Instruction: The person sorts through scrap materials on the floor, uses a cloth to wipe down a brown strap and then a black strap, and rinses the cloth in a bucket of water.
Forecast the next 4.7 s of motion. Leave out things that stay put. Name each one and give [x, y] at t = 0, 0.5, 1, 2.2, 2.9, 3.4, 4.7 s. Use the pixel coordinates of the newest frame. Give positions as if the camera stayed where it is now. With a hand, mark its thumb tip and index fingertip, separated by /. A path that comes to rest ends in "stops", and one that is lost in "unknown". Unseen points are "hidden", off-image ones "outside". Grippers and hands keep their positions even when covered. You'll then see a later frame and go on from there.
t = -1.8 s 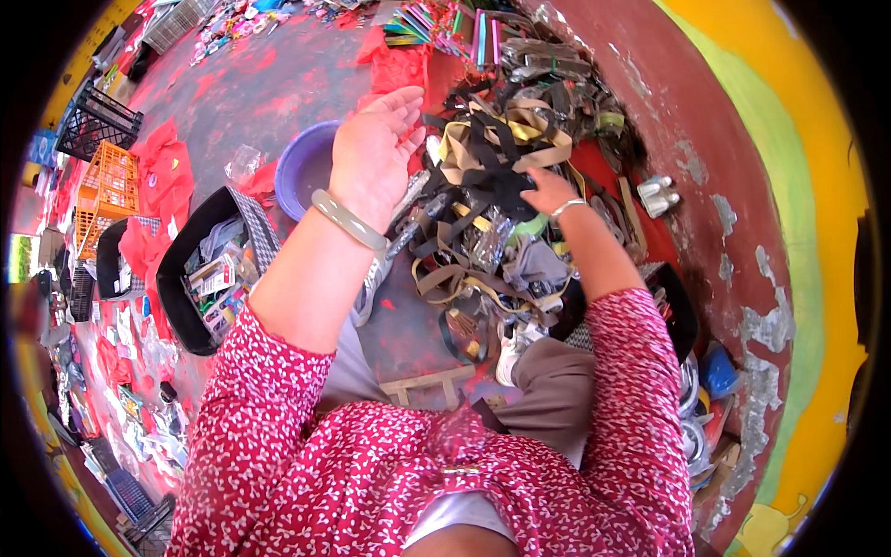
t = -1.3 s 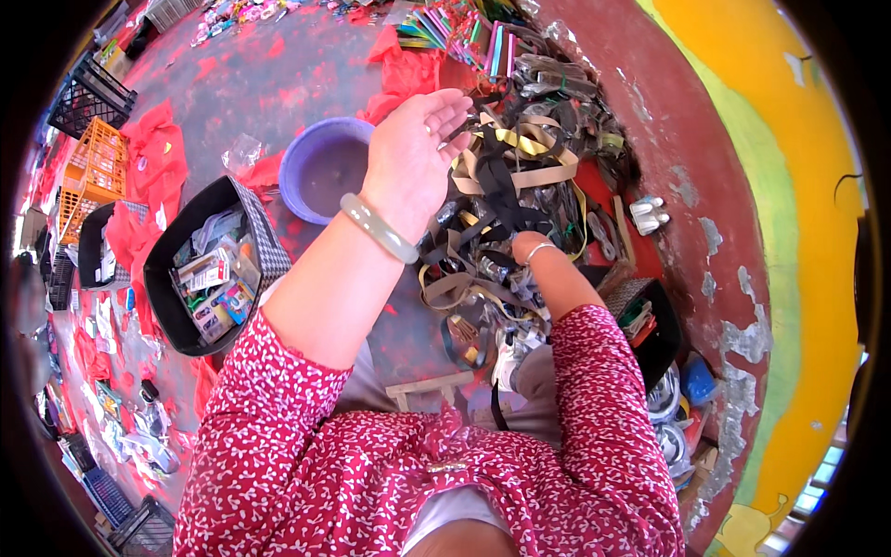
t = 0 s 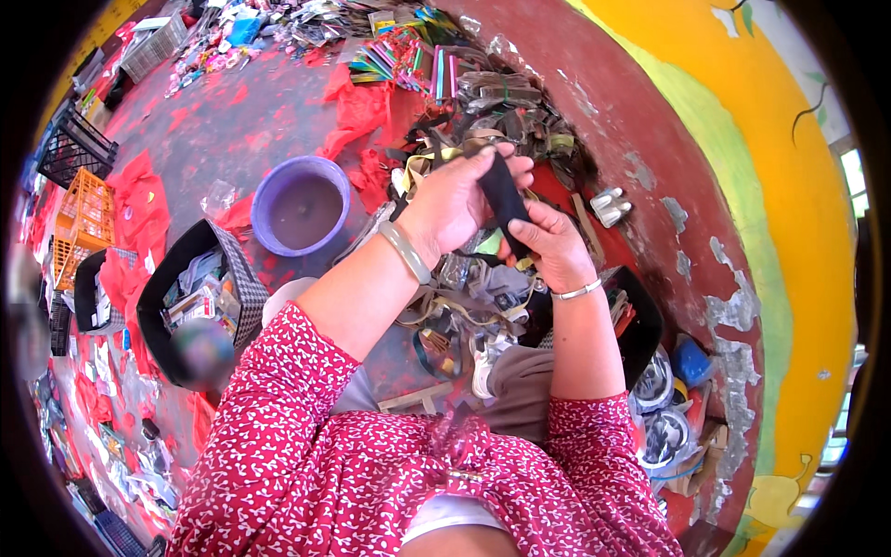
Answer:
black strap: [504, 199] [462, 155] [498, 140] [466, 174] [447, 139] [462, 137] [511, 176]
grey wiping cloth: [500, 288] [500, 288] [500, 288] [500, 288] [486, 290] [552, 210] [505, 215]
left hand: [485, 147]/[509, 151] [404, 91]/[417, 82] [380, 76]/[397, 67] [364, 80]/[381, 78] [395, 91]/[436, 95] [459, 127]/[475, 126] [497, 182]/[503, 181]
right hand: [519, 220]/[505, 214] [570, 247]/[569, 254] [644, 230]/[645, 232] [566, 233]/[568, 224] [490, 287]/[491, 282] [626, 204]/[622, 184] [504, 195]/[492, 184]

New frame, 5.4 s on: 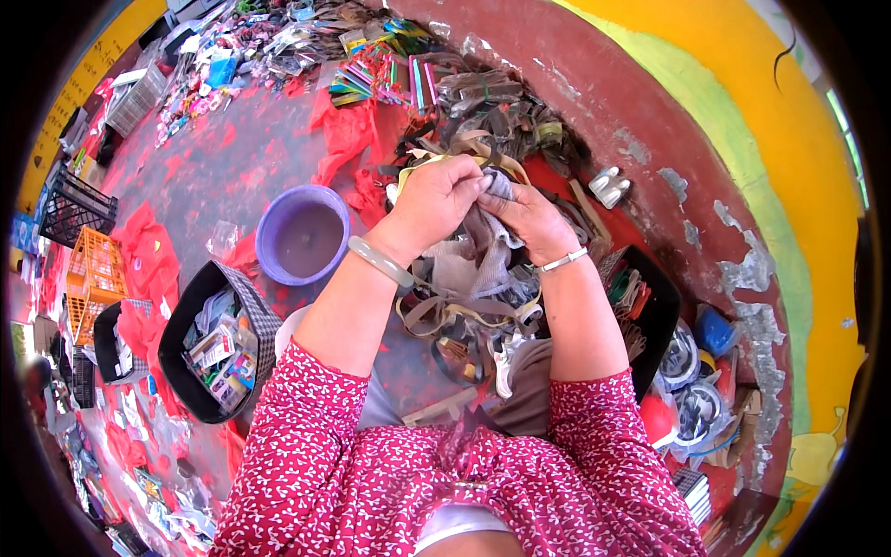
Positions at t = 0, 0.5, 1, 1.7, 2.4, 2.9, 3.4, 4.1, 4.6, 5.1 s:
black strap: [483, 167] [480, 188] [483, 174] [444, 166] [410, 202] [507, 190] [470, 184] [426, 187] [449, 205] [498, 180]
grey wiping cloth: [482, 244] [484, 261] [498, 262] [458, 249] [495, 304] [492, 266] [465, 247] [470, 283] [542, 305] [492, 221]
left hand: [479, 184]/[476, 187] [470, 181]/[471, 187] [441, 139]/[453, 151] [437, 133]/[468, 156] [321, 117]/[342, 119] [411, 150]/[431, 174] [467, 150]/[489, 160] [372, 121]/[402, 125] [335, 128]/[362, 124] [482, 160]/[501, 180]
right hand: [480, 197]/[468, 194] [482, 212]/[473, 217] [501, 204]/[490, 209] [457, 203]/[443, 204] [492, 281]/[496, 290] [523, 201]/[507, 200] [477, 202]/[466, 205] [468, 248]/[472, 259] [543, 276]/[543, 282] [515, 183]/[503, 183]

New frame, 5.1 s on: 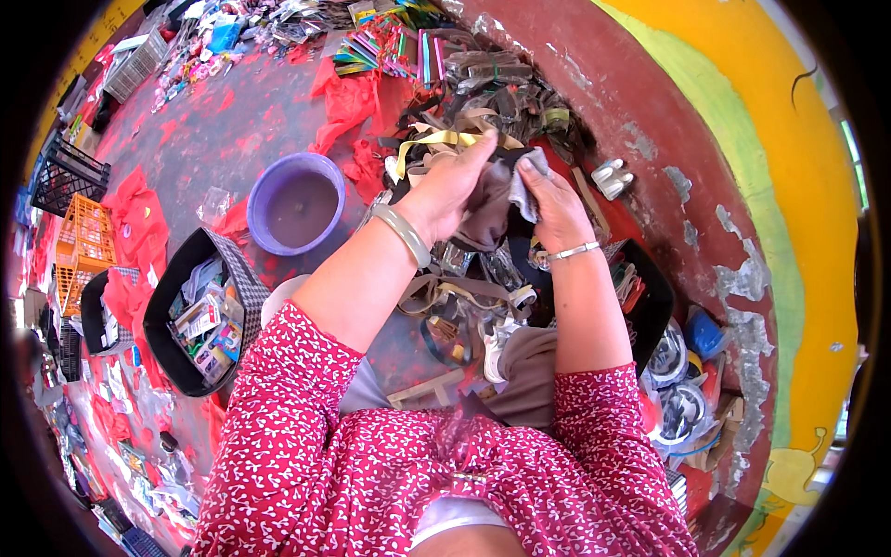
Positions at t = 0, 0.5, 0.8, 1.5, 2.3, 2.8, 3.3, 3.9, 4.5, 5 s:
black strap: [507, 157] [482, 137] [453, 140] [457, 163] [488, 152] [449, 153] [455, 181] [531, 178] [471, 163] [447, 137]
grey wiping cloth: [501, 199] [477, 210] [477, 225] [572, 285] [484, 208] [473, 251] [549, 309] [519, 226] [476, 211] [575, 166]
left hand: [492, 135]/[510, 158] [475, 109]/[497, 125] [434, 89]/[462, 103] [331, 86]/[354, 81] [488, 132]/[509, 143] [426, 98]/[450, 106] [358, 86]/[379, 88] [531, 158]/[543, 191] [461, 115]/[487, 131] [408, 84]/[451, 102]
right hand: [524, 163]/[511, 161] [488, 162]/[470, 159] [471, 181]/[462, 188] [566, 257]/[567, 261] [491, 166]/[482, 165] [469, 205]/[460, 209] [546, 281]/[547, 285] [539, 184]/[523, 184] [485, 188]/[475, 189] [627, 155]/[597, 141]

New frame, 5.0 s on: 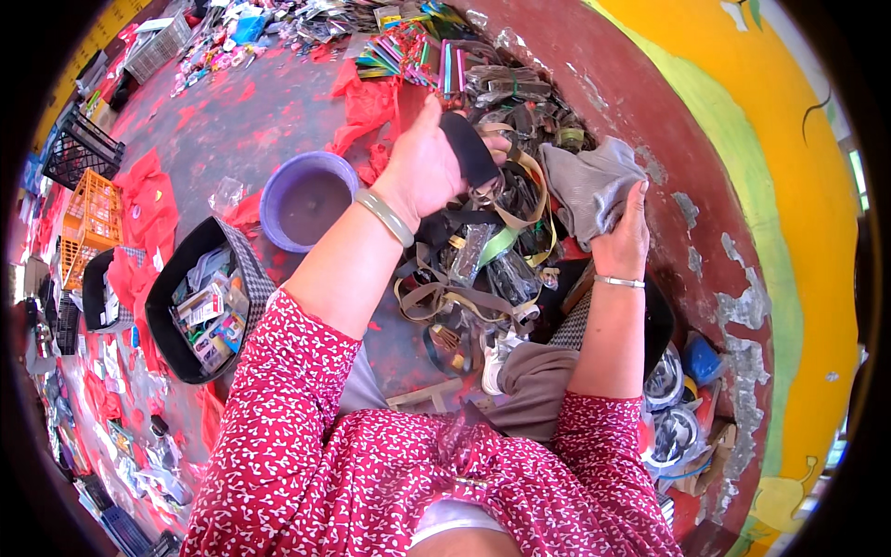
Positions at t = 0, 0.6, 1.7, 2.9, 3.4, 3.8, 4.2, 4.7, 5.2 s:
black strap: [469, 150] [490, 180] [383, 286] [271, 237] [279, 259] [284, 264] [278, 252] stops
grey wiping cloth: [589, 188] [571, 200] [390, 135] [312, 207] [318, 189] [343, 199] [319, 205] [307, 195] [320, 221]
left hand: [436, 95]/[476, 116] [482, 191]/[477, 171] [472, 361]/[480, 306] [298, 254]/[302, 216] [311, 297]/[314, 237] [312, 301]/[328, 251] [301, 283]/[317, 232] [295, 270]/[309, 218] [299, 275]/[314, 222]
right hand: [639, 181]/[612, 165] [627, 181]/[603, 172] [402, 101]/[398, 94] [323, 217]/[320, 213] [328, 158]/[320, 167] [353, 188]/[349, 189] [333, 201]/[323, 202] [306, 177]/[305, 177] [313, 224]/[321, 221]

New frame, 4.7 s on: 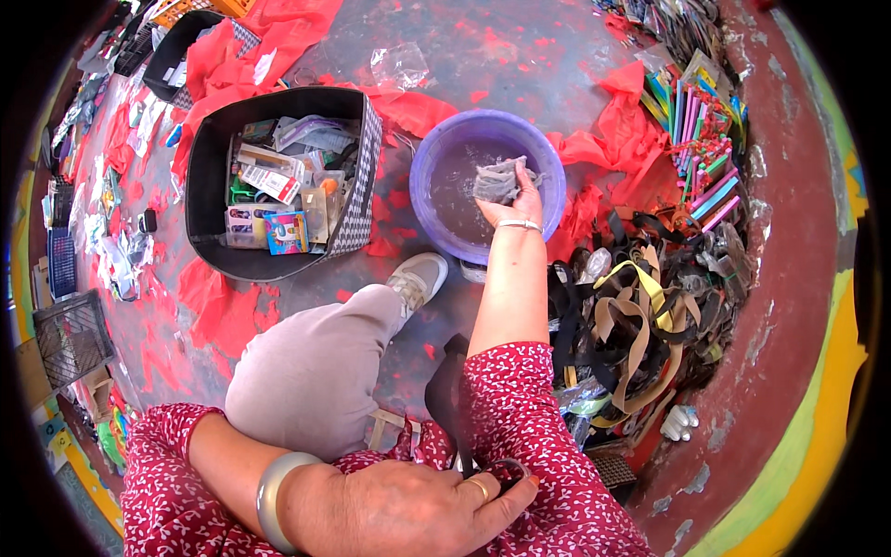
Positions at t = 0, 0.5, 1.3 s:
black strap: [445, 393] [446, 404] [432, 429]
grey wiping cloth: [500, 182] [481, 207] [503, 188]
left hand: [466, 539]/[536, 480] [465, 545]/[537, 496] [445, 555]/[516, 519]
right hand: [518, 162]/[516, 159] [472, 206]/[480, 205] [505, 191]/[511, 163]

